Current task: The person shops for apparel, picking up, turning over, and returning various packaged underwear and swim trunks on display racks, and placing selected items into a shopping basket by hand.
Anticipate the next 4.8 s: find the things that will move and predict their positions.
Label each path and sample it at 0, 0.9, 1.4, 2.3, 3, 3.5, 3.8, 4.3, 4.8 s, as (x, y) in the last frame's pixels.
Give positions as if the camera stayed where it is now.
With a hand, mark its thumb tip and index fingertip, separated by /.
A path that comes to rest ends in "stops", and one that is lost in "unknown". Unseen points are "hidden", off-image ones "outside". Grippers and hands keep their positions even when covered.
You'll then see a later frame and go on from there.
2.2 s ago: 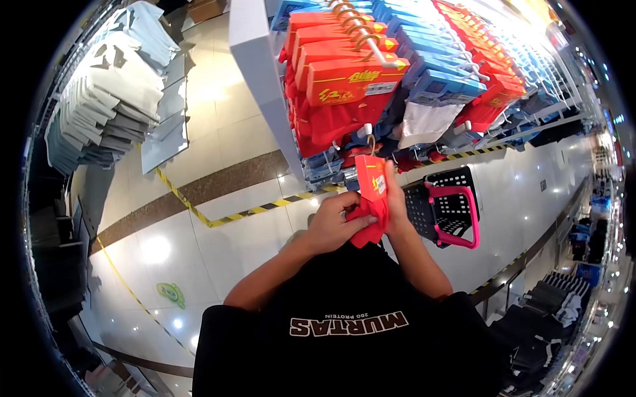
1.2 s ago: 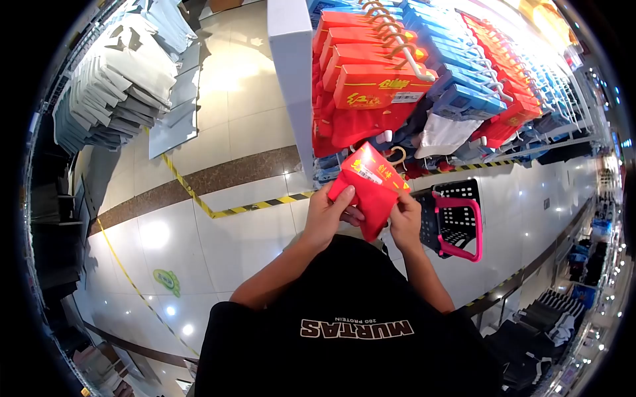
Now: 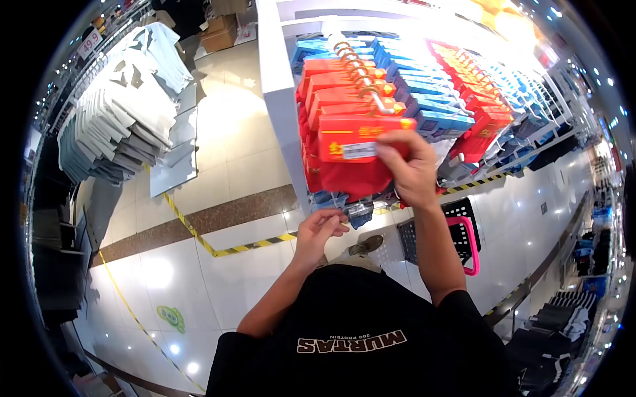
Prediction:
light gray underwear pack with blue card: (437, 137) (424, 145) (432, 195) (379, 216) (418, 208) (429, 143) stops
left hand: (334, 217)/(340, 213) (342, 228)/(345, 226) (384, 233)/(382, 201) (376, 219)/(381, 219) (371, 232)/(373, 228) (358, 262)/(362, 257) (364, 276)/(364, 272) (383, 257)/(378, 252) (431, 236)/(427, 232)
right hand: (379, 148)/(379, 140) (443, 141)/(455, 130) (454, 186)/(476, 161) (391, 223)/(390, 215) (450, 197)/(452, 187) (459, 129)/(465, 119) (456, 144)/(469, 136) (501, 127)/(513, 122) (514, 140)/(515, 133)

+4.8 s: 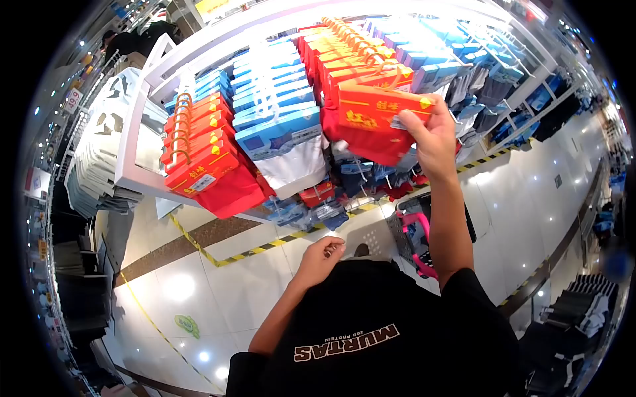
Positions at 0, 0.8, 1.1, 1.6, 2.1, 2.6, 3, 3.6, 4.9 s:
red underwear pack with red card: (380, 121) (396, 214) (391, 213) (396, 194) (378, 114) (385, 111) stops
pale gray underwear pack with blue card: (437, 81) (437, 81) (437, 81) (437, 81) (437, 81) (437, 81) (448, 100) (430, 195) (402, 211)
left hand: (343, 250)/(342, 244) (398, 215)/(393, 213) (394, 218)/(390, 216) (376, 220)/(375, 222) (376, 228)/(378, 225) (374, 239)/(375, 238) (372, 238)/(374, 237) (409, 220)/(412, 213) (390, 221)/(390, 221)
right hand: (403, 112)/(410, 101) (404, 236)/(403, 208) (405, 213)/(400, 207) (422, 189)/(414, 181) (399, 113)/(394, 107) (451, 89)/(465, 80) (460, 87)/(459, 80) (448, 174)/(455, 151) (425, 203)/(410, 210)

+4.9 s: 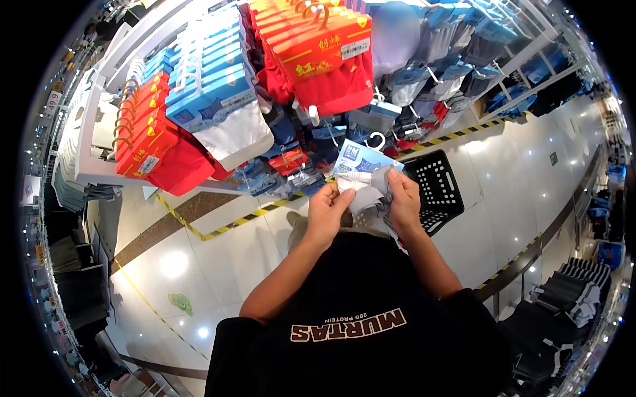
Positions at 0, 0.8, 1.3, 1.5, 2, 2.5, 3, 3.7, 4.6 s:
pale gray underwear pack with blue card: (365, 179) (406, 48) (410, 44) stops
gray underwear pack with blue card: hidden hidden hidden hidden (444, 32) (444, 32) (444, 32) (444, 32) (468, 55)
black shopping basket with pink handle: (427, 194) (427, 194) (427, 194) (450, 171) (452, 166) (488, 171) (511, 175) (501, 155) (497, 139)
left hand: (350, 190)/(351, 190) (339, 210)/(342, 212) (343, 221)/(341, 220) (363, 210)/(360, 206) (427, 199)/(423, 197) (461, 184)/(457, 181) (471, 182)/(468, 168) (466, 79)/(445, 54) (459, 46)/(463, 47)
right hand: (392, 170)/(375, 178) (413, 39)/(407, 31) (399, 178)/(408, 165) (398, 208)/(411, 198) (416, 202)/(419, 206) (451, 189)/(454, 189) (484, 177)/(487, 173) (506, 162)/(508, 162) (501, 53)/(495, 38)

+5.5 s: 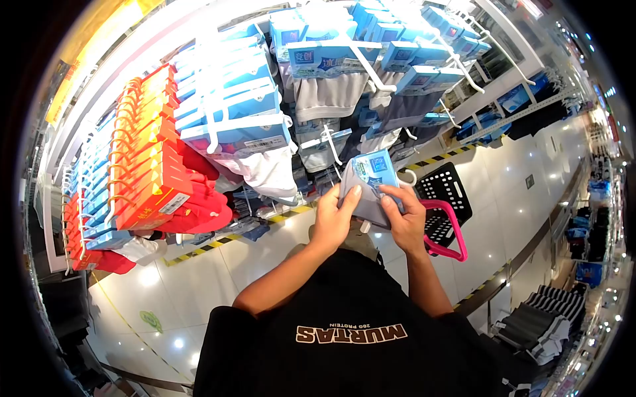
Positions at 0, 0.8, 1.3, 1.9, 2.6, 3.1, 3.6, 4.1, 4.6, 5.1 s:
gray underwear pack with blue card: (370, 189) (350, 195) (357, 187) (347, 88) (333, 90) stops
dark gray underwear pack with blue card: (419, 93) (419, 93) (419, 93) (419, 93) (419, 93) (462, 139) (387, 196) (363, 198) (381, 190) (440, 97)
left hand: (356, 187)/(363, 188) (350, 204)/(345, 203) (329, 196)/(337, 201) (329, 204)/(335, 203) (345, 208)/(349, 209) (352, 207)/(355, 206) (371, 209)/(369, 213) (362, 208)/(357, 211) (357, 209)/(355, 211) (355, 217)/(355, 214)
right hand: (381, 202)/(381, 189) (353, 209)/(351, 202) (384, 187)/(373, 184) (368, 85)/(380, 62) (445, 89)/(468, 76) (495, 133)/(491, 125) (413, 189)/(420, 169) (366, 214)/(369, 202) (425, 185)/(406, 177) (463, 104)/(480, 83)

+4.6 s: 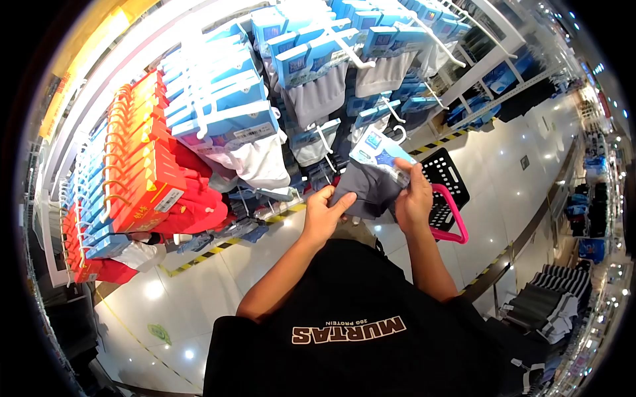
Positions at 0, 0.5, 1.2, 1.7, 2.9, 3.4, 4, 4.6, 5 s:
dark gray underwear pack with blue card: (374, 175) (423, 76) (405, 75) stops
white-gray underwear pack with blue card: (442, 45) (442, 45) (442, 45) (453, 45) (451, 158) (445, 163) (450, 164) (447, 169) (441, 168)
left hand: (352, 195)/(350, 197) (350, 204)/(351, 201) (335, 203)/(336, 202) (380, 199)/(379, 200) (455, 173)/(452, 168) (439, 186)/(440, 182) (445, 175)/(443, 176) (447, 181)/(444, 180) (448, 183)/(444, 185)
right hand: (417, 165)/(397, 159) (446, 79)/(461, 59) (460, 52)/(465, 53) (459, 42)/(459, 38) (455, 182)/(452, 169) (465, 161)/(451, 160) (474, 168)/(457, 165) (455, 193)/(456, 168) (454, 176)/(451, 174)

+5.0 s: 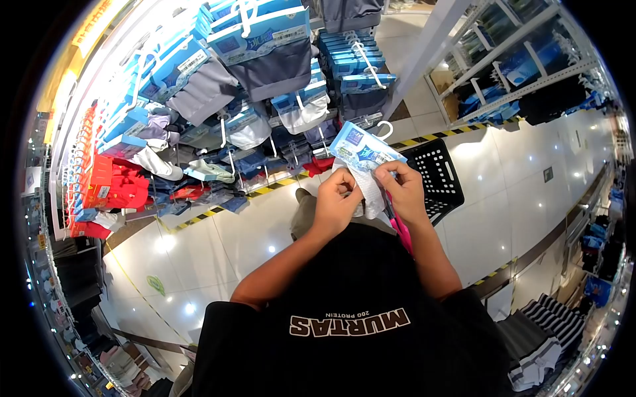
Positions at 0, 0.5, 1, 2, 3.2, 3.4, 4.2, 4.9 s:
white-gray underwear pack with blue card: (366, 164) (367, 165) (379, 157) (347, 6) (347, 6) hidden hidden hidden
black shopping basket with pink handle: (429, 183) (429, 183) (429, 183) (429, 183) (452, 178) (459, 180) (498, 174) (521, 163)
left hand: (363, 185)/(356, 187) (359, 176)/(352, 185) (346, 176)/(350, 175) (376, 198)/(374, 191) (444, 191)/(446, 187) (457, 185)/(459, 181) (513, 181)/(515, 177) (544, 170)/(546, 167)
right hand: (375, 177)/(375, 173) (374, 178)/(376, 171) (400, 155)/(398, 143) (390, 72)/(405, 54) (445, 204)/(450, 212) (456, 199)/(462, 205) (516, 194)/(518, 198) (546, 180)/(548, 184)

